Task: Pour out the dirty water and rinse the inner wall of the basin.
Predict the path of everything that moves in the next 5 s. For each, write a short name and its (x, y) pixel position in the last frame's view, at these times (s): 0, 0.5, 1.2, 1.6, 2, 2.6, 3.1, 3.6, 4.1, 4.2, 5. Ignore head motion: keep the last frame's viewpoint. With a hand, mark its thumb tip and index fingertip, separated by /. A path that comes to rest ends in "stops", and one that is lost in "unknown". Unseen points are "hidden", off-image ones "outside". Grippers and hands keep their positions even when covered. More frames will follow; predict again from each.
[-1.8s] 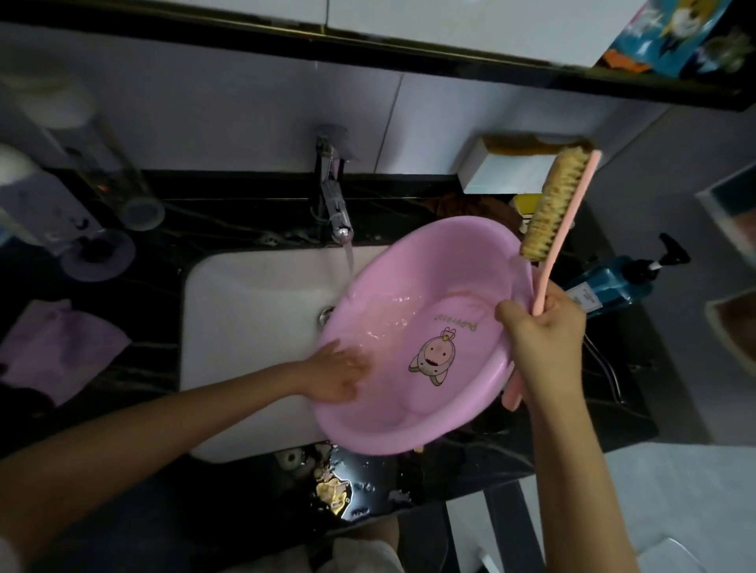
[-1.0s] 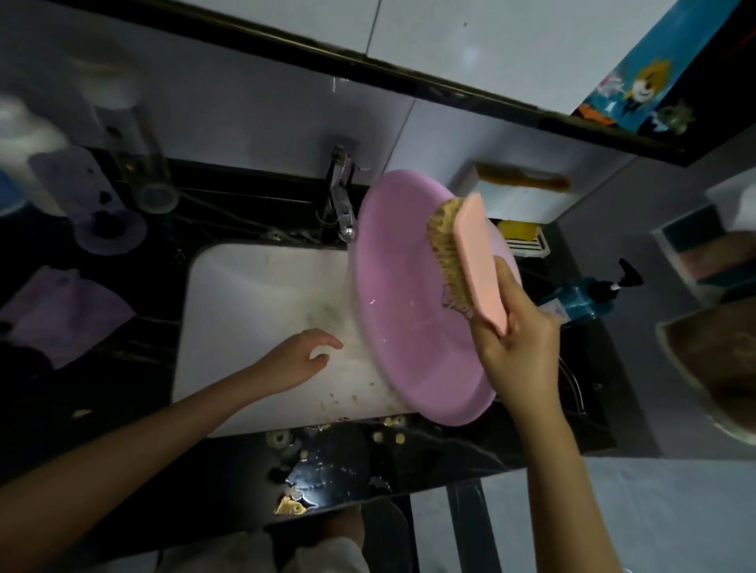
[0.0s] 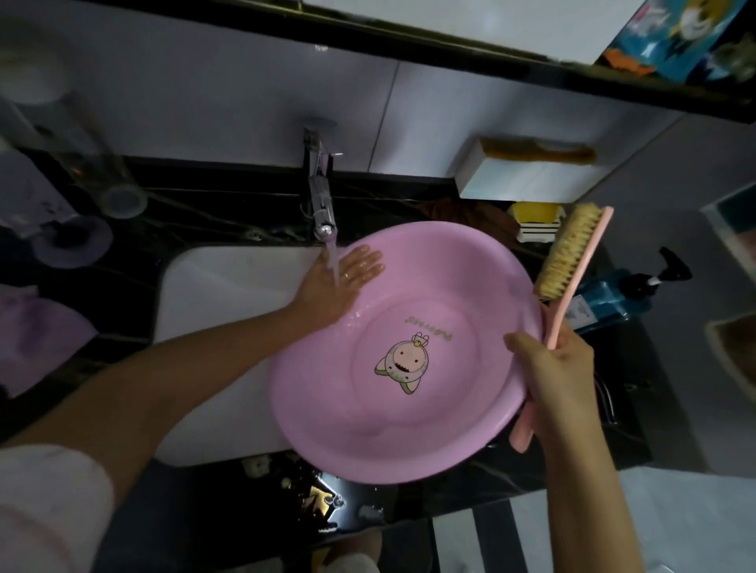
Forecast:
pink plastic basin: (406, 352) (374, 374) (335, 353) (321, 356) (318, 353) (310, 355) (296, 355) (400, 311) (416, 309) (415, 307) (440, 356)
peach long-handled scrub brush: (556, 319) (538, 347) (415, 303) (406, 312) (408, 325) (453, 354) (440, 349) (551, 308) (552, 322) (550, 324) (516, 253)
left hand: (327, 251)/(363, 247) (289, 319)/(314, 263) (221, 303)/(233, 285) (201, 313)/(209, 283) (196, 313)/(203, 284) (187, 322)/(193, 292) (162, 312)/(175, 261) (276, 297)/(263, 259) (367, 355)/(360, 311) (343, 330)/(346, 285) (398, 352)/(396, 383)
right hand: (505, 334)/(515, 309) (495, 360)/(494, 338) (414, 305)/(414, 278) (391, 308)/(371, 305) (395, 322)/(382, 319) (433, 352)/(447, 358) (409, 359)/(416, 353) (500, 318)/(512, 288) (494, 333)/(505, 324) (493, 336)/(501, 329) (491, 240)/(490, 271)

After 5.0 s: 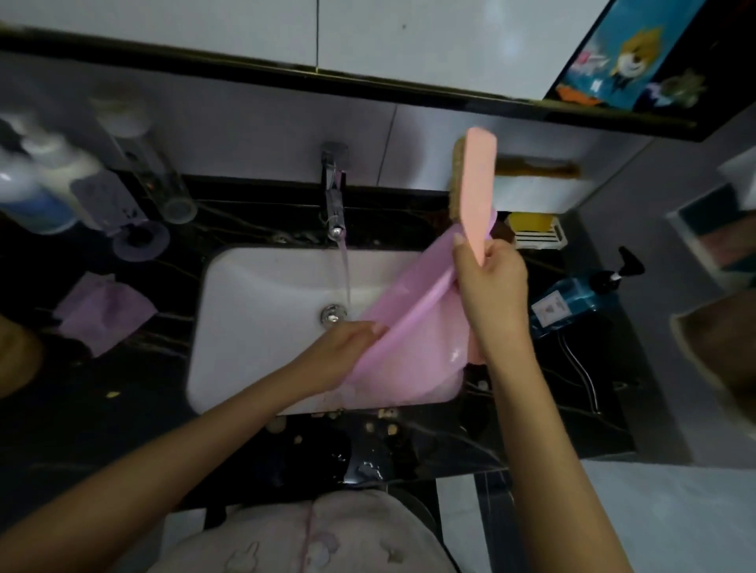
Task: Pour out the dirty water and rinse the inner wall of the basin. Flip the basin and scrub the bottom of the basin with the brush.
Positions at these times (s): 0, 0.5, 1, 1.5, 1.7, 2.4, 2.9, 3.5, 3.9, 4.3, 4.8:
pink plastic basin: (419, 325) (375, 275) (373, 248) (377, 302) (326, 353) (289, 358) (334, 342) stops
peach long-handled scrub brush: (476, 242) (470, 261) (465, 367) (499, 366) (472, 377) (416, 367) (439, 347) (396, 295) (382, 286) (375, 286) (353, 314)
left hand: (388, 323)/(388, 352) (317, 262)/(331, 268) (288, 255)/(308, 244) (260, 346)/(271, 318) (205, 432)/(213, 393) (197, 407)/(203, 395) (272, 341)/(273, 345) (341, 379)/(319, 323) stops
right hand: (457, 233)/(456, 256) (450, 257)/(445, 273) (462, 345)/(452, 341) (491, 343)/(477, 332) (458, 361)/(439, 355) (406, 360)/(396, 357) (427, 336)/(431, 333) (378, 280)/(367, 265) (376, 283)/(360, 275) (369, 284)/(349, 276) (348, 313)/(326, 302)

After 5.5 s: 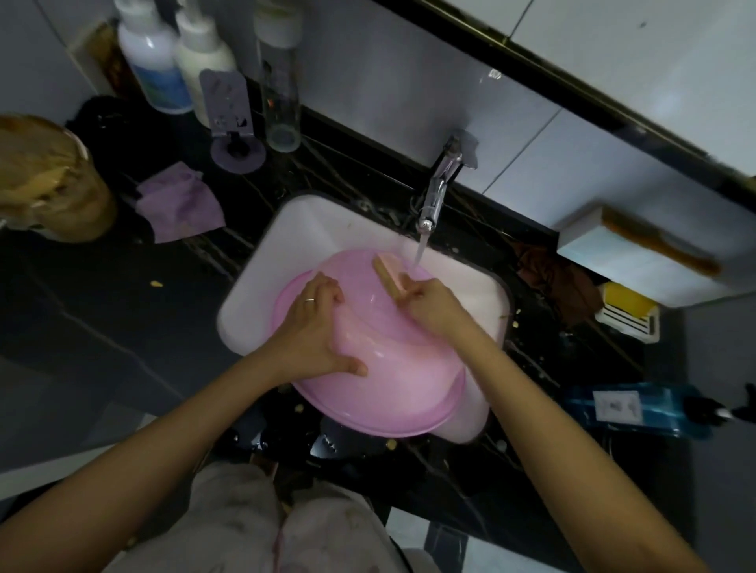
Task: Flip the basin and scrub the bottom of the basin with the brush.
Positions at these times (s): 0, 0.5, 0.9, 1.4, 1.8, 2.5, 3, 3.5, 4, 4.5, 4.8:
pink plastic basin: (371, 343) (371, 343) (375, 345) (379, 347) (375, 346) (379, 345) (396, 352) (394, 352) (447, 368) (438, 367) (436, 372)
peach long-handled scrub brush: (413, 307) (429, 313) (435, 297) (397, 301) (394, 306) (498, 369) (504, 384) (501, 408) (563, 409) (555, 407) (557, 406)
left hand: (368, 375)/(342, 298) (370, 374)/(343, 296) (371, 376)/(344, 294) (374, 378)/(342, 291) (369, 373)/(343, 293) (370, 379)/(348, 300) (370, 315)/(343, 282) (351, 312)/(330, 281) (401, 295)/(398, 267) (420, 265)/(431, 269) (445, 278)/(448, 265)
right hand: (392, 285)/(394, 294) (421, 303)/(415, 297) (421, 288)/(414, 280) (393, 298)/(375, 289) (390, 306)/(372, 289) (489, 366)/(482, 339) (492, 375)/(492, 396) (489, 407)/(491, 392) (553, 388)/(547, 391) (552, 396)/(540, 391) (545, 400)/(542, 402)

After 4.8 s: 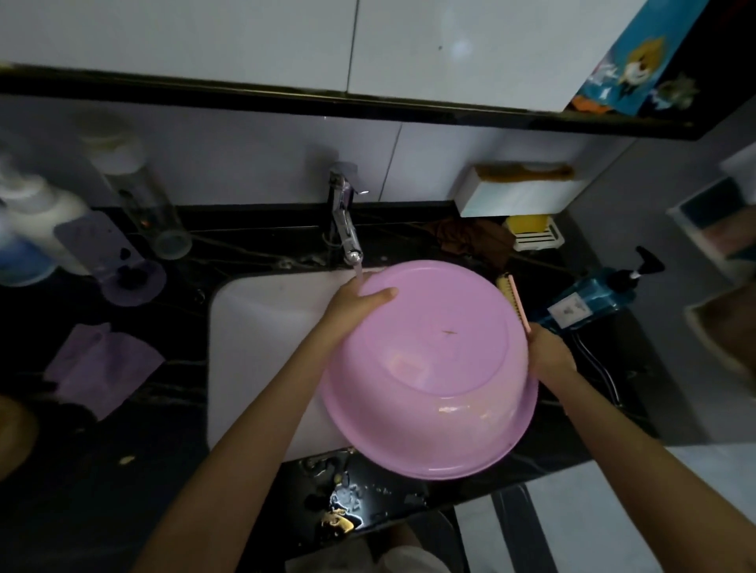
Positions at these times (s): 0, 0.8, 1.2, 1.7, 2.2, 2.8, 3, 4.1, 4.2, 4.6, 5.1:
pink plastic basin: (430, 369) (429, 362) (429, 361) (431, 363) (444, 373) (438, 370) (434, 369) (444, 362) (439, 360) (435, 360) (453, 367)
peach long-handled scrub brush: (530, 336) (463, 326) (455, 322) (453, 313) (457, 316) (450, 316) (450, 317) (457, 307) (455, 309) (485, 295) (448, 294)
left hand: (394, 289)/(389, 277) (370, 277)/(383, 275) (367, 282)/(378, 281) (329, 348)/(334, 333) (365, 297)/(373, 304) (368, 289)/(384, 295) (373, 275)/(389, 275) (377, 300)/(361, 285) (369, 299)/(360, 282) (364, 297)/(362, 284) (380, 287)/(390, 277)
right hand: (520, 337)/(519, 339) (461, 328)/(449, 293) (455, 322)/(449, 285) (439, 310)/(428, 279) (450, 326)/(422, 290) (440, 312)/(419, 273) (441, 311)/(423, 272) (438, 311)/(432, 271) (440, 303)/(427, 269) (480, 287)/(469, 261) (436, 294)/(413, 274)

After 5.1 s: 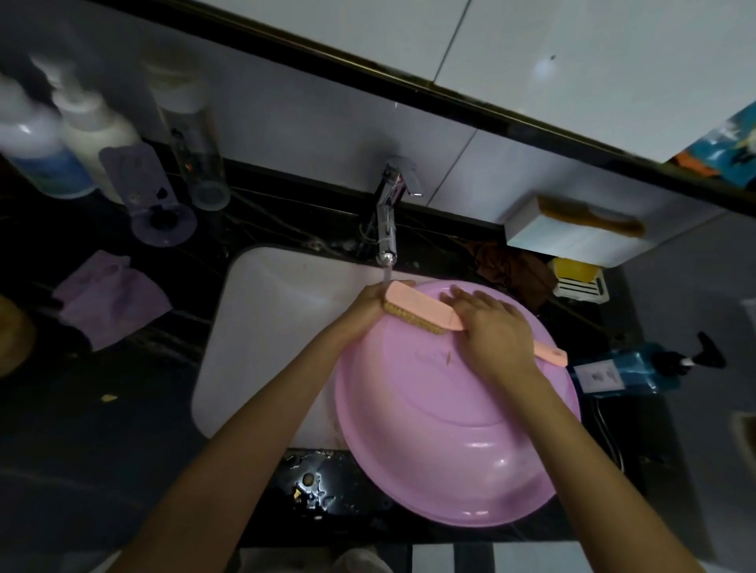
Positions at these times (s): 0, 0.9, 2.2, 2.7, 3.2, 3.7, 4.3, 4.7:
pink plastic basin: (457, 402) (442, 394) stops
peach long-handled scrub brush: (474, 325) (462, 323) (485, 351) (476, 345) (495, 347) (487, 339) (479, 332) (478, 331)
left hand: (405, 296)/(417, 288) (384, 300)/(385, 291) (399, 290)/(411, 300) (372, 310)/(381, 313) (343, 334)/(362, 307) (370, 300)/(380, 291) (373, 294)/(388, 297) (374, 304)/(380, 308)
right hand: (461, 321)/(442, 292) (460, 324)/(455, 293) (482, 342)/(487, 302) (474, 342)/(488, 310) (493, 337)/(494, 310) (486, 328)/(482, 296) (477, 322)/(481, 292) (478, 321)/(483, 290)

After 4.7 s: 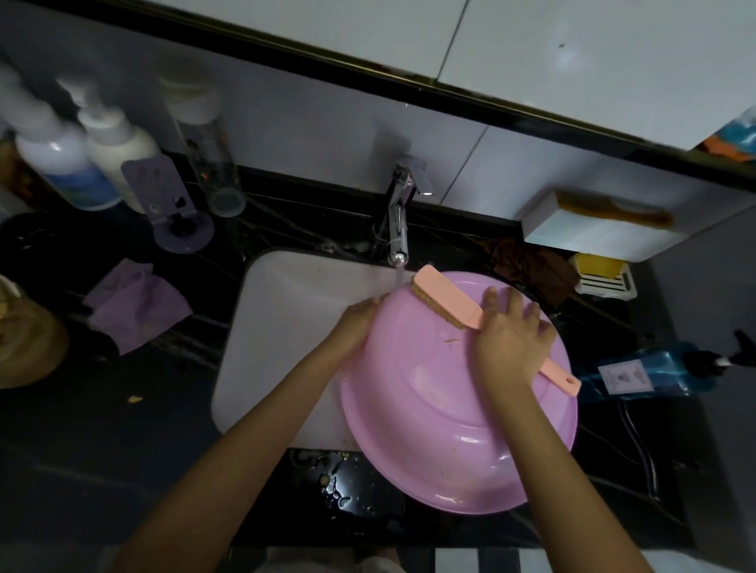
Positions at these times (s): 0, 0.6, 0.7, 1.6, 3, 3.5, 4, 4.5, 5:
pink plastic basin: (458, 392) (454, 391) (455, 388) (453, 388) (466, 391) (467, 391) (462, 391) (459, 408) (457, 392)
peach long-handled scrub brush: (494, 331) (511, 338) (505, 337) (491, 340) (502, 345) (496, 344) (491, 342) (521, 344) (507, 360)
left hand: (387, 305)/(394, 309) (357, 326)/(376, 318) (368, 317)/(382, 312) (401, 283)/(400, 278) (405, 296)/(413, 303) (386, 311)/(401, 317) (364, 324)/(378, 313) (355, 341)/(376, 326) (391, 287)/(397, 285)
right hand: (494, 320)/(499, 289) (505, 327)/(505, 292) (498, 335)/(489, 296) (492, 342)/(485, 306) (494, 341)/(480, 314) (492, 341)/(483, 314) (491, 329)/(487, 292) (511, 340)/(501, 328) (503, 354)/(475, 320)

